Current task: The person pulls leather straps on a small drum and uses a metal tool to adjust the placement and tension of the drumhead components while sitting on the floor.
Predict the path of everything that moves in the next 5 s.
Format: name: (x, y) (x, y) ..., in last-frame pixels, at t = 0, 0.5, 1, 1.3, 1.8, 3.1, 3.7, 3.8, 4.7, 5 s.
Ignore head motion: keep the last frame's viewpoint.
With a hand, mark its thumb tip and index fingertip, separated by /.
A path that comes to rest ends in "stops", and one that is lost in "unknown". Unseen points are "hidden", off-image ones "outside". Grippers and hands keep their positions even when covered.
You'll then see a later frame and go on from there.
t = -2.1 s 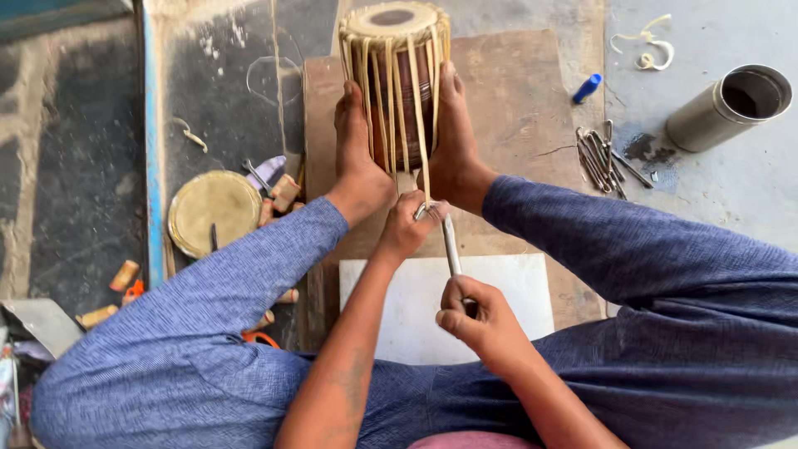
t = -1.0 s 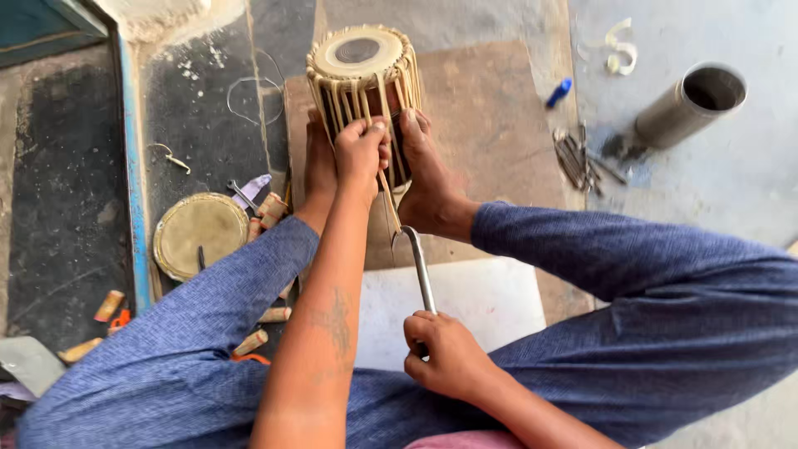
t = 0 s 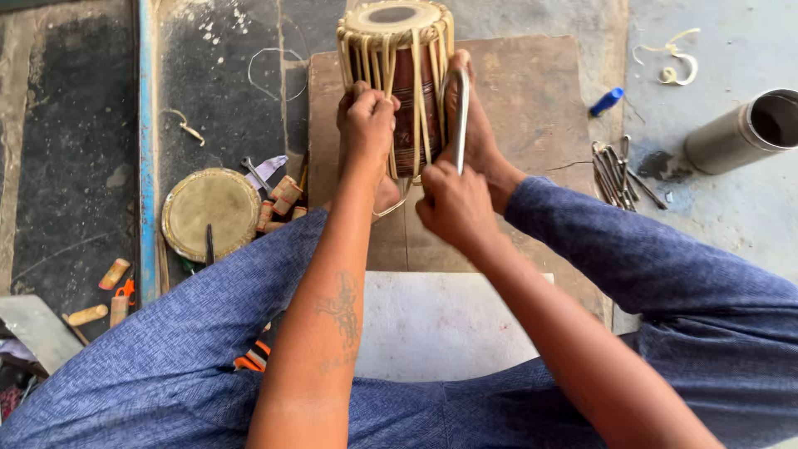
small tabla drum with leather straps: (398, 82) (408, 82) (409, 82) (393, 94) (421, 84) (409, 87) (415, 79) (405, 73) (403, 65) (399, 65)
metal tuning hammer with hooked end: (460, 135) (449, 208) (466, 265) (467, 286) (449, 289) (450, 200) (464, 281) (454, 270) (428, 285) (428, 285)
left hand: (387, 99)/(392, 108) (401, 91)/(408, 95) (406, 110)/(416, 114) (396, 109)/(402, 144) (415, 81)/(434, 107) (412, 188)/(405, 186) (436, 83)/(443, 102) (429, 61)/(440, 76) (419, 45)/(429, 62) (413, 46)/(424, 62)
right hand: (425, 198)/(433, 192) (439, 268)/(453, 265) (452, 335)/(469, 334) (464, 351)/(476, 351) (412, 385)/(444, 364) (429, 260)/(443, 261) (453, 356)/(468, 348) (433, 343)/(449, 337) (413, 195)/(422, 177) (426, 190)/(426, 193)

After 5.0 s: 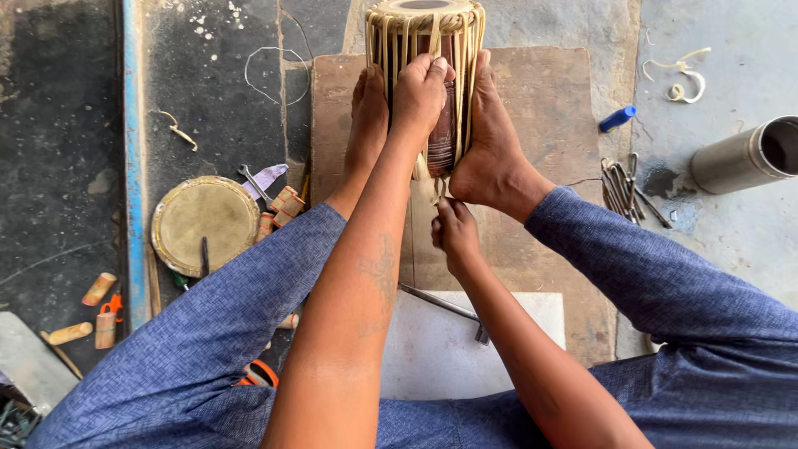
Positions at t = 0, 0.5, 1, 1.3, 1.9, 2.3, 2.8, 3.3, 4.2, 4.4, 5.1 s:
small tabla drum with leather straps: (425, 77) (429, 85) (433, 79) (425, 81) (425, 89) (450, 97) (439, 109) (437, 128) (440, 115) (431, 113) (438, 131)
left hand: (442, 59)/(452, 76) (443, 61)/(447, 80) (448, 60)/(458, 78) (438, 65)/(449, 78) (432, 57)/(441, 70) (440, 82)/(399, 74) (460, 158)/(426, 98) (451, 207)/(452, 157) (435, 194)/(393, 90) (452, 187)/(382, 108) (387, 169)/(409, 62)
right hand: (440, 204)/(438, 206) (441, 218)/(446, 206) (417, 234)/(434, 232) (438, 294)/(453, 308) (436, 267)/(443, 285) (460, 301)/(464, 312) (461, 319)/(482, 323) (436, 231)/(429, 205) (454, 314)/(454, 293) (458, 309)/(454, 299) (495, 103)/(447, 103)

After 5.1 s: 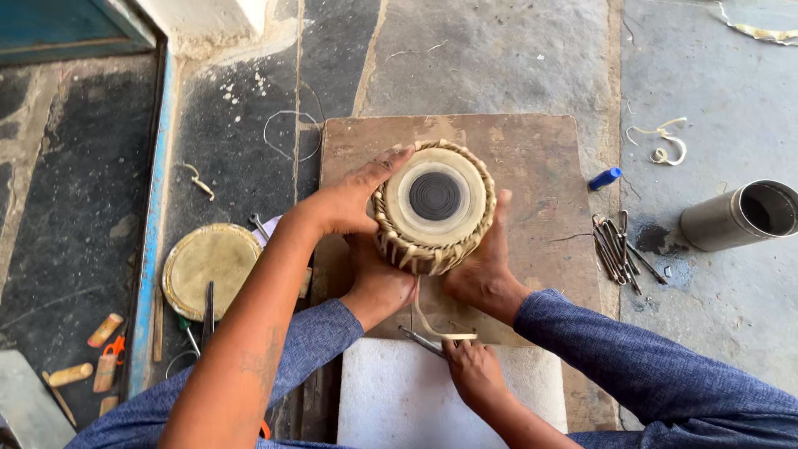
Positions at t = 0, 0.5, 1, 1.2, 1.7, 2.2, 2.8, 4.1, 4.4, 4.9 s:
small tabla drum with leather straps: (435, 205) (441, 183) (448, 194) (448, 208) (440, 184) (436, 190) (442, 192) (439, 180) (442, 173) (403, 176)
metal tuning hammer with hooked end: (434, 348) (437, 370) (436, 369) (448, 373) (482, 377) (479, 374) (486, 370) (475, 364) (477, 386) (502, 426)
left hand: (387, 236)/(410, 144) (466, 255)/(429, 196) (462, 256)/(458, 205) (423, 266)/(440, 194) (449, 269)/(399, 206) (453, 255)/(471, 197) (448, 262)/(445, 206) (461, 254)/(446, 186) (432, 252)/(374, 183) (437, 158)/(387, 107)
right hand: (483, 192)/(444, 180) (489, 192)/(452, 186) (475, 193)/(447, 191) (465, 258)/(446, 258) (474, 370)/(474, 380) (472, 368)/(469, 375) (476, 369)/(471, 369) (468, 363)/(465, 366) (470, 372)/(469, 373) (457, 353)/(456, 354)

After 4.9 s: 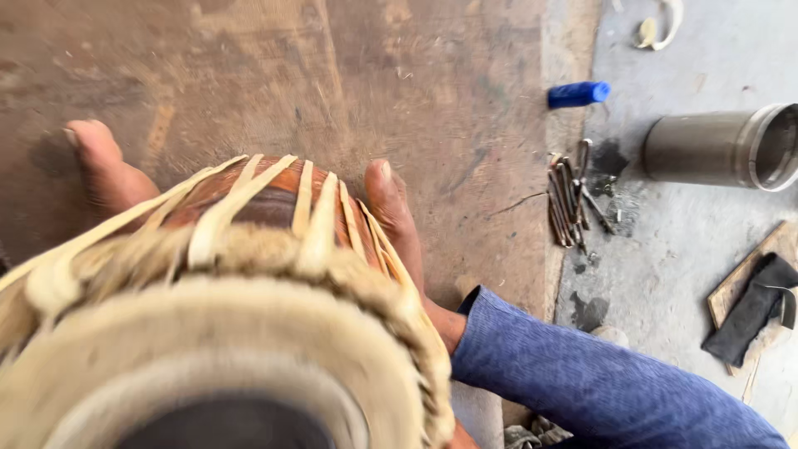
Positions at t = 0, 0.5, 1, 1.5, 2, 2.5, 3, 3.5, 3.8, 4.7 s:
small tabla drum with leather straps: (231, 331) (339, 356) (415, 374) (411, 414) (385, 415) (390, 430) (405, 446) (397, 443) stops
metal tuning hammer with hooked end: (464, 436) outside (465, 435) (449, 421) (447, 419) (441, 427) (436, 428) (435, 438) (434, 439) (421, 444)
right hand: (410, 407)/(410, 398) (429, 411)/(429, 400) (419, 402)/(419, 390) (425, 415)/(426, 401) (439, 431)/(440, 417) (434, 443)/(438, 431) outside outside outside outside

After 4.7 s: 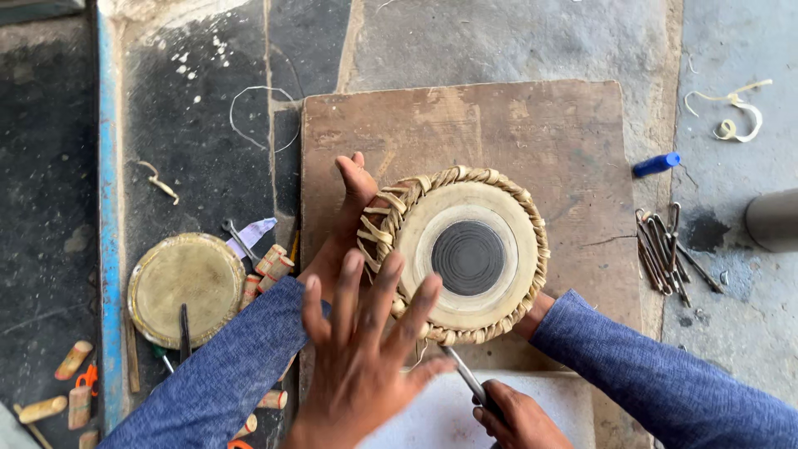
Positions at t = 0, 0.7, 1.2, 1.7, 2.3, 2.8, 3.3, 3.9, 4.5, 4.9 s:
small tabla drum with leather straps: (459, 254) (477, 198) (469, 206) stops
metal tuning hammer with hooked end: (471, 382) (470, 392) (470, 392) (465, 392) (462, 396) (461, 393) (463, 393) (464, 389) (463, 393) (471, 393)
left hand: (455, 360)/(428, 283) (473, 247)/(413, 157) (472, 303)/(418, 208) (473, 318)/(425, 206) (462, 319)/(452, 223) (458, 315)/(458, 227) (481, 322)/(481, 260) (463, 320)/(419, 223) (476, 330)/(410, 230) (488, 325)/(479, 242)
right hand: (474, 407)/(489, 407) (472, 411)/(492, 416) (473, 410)/(490, 412) (475, 415)/(491, 414) (469, 400)/(475, 381) (433, 283)/(421, 245) (437, 283)/(420, 243) (422, 267)/(404, 223) (451, 283)/(424, 250) (429, 279)/(414, 229)

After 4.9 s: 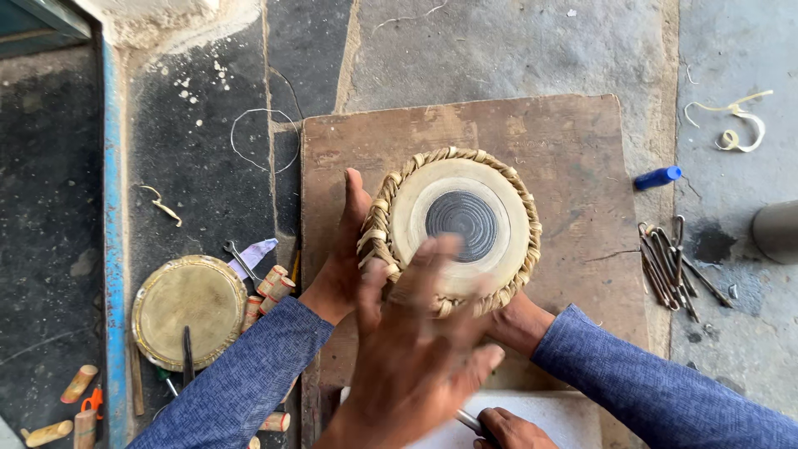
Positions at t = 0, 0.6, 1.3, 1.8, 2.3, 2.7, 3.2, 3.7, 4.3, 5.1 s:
left hand: (486, 354)/(470, 270) (458, 347)/(406, 254) (472, 362)/(433, 258) (495, 334)/(454, 220) (490, 321)/(430, 216) (499, 351)/(450, 238) (458, 357)/(412, 263) (458, 357)/(412, 264) (469, 360)/(472, 301) (493, 355)/(493, 284)
right hand: (429, 304)/(414, 254) (428, 298)/(412, 250) (449, 257)/(407, 237) (465, 241)/(422, 217) (449, 310)/(431, 269) (407, 298)/(386, 252) (401, 291)/(382, 243) (405, 296)/(385, 248) (407, 309)/(385, 261) (418, 317)/(396, 268)

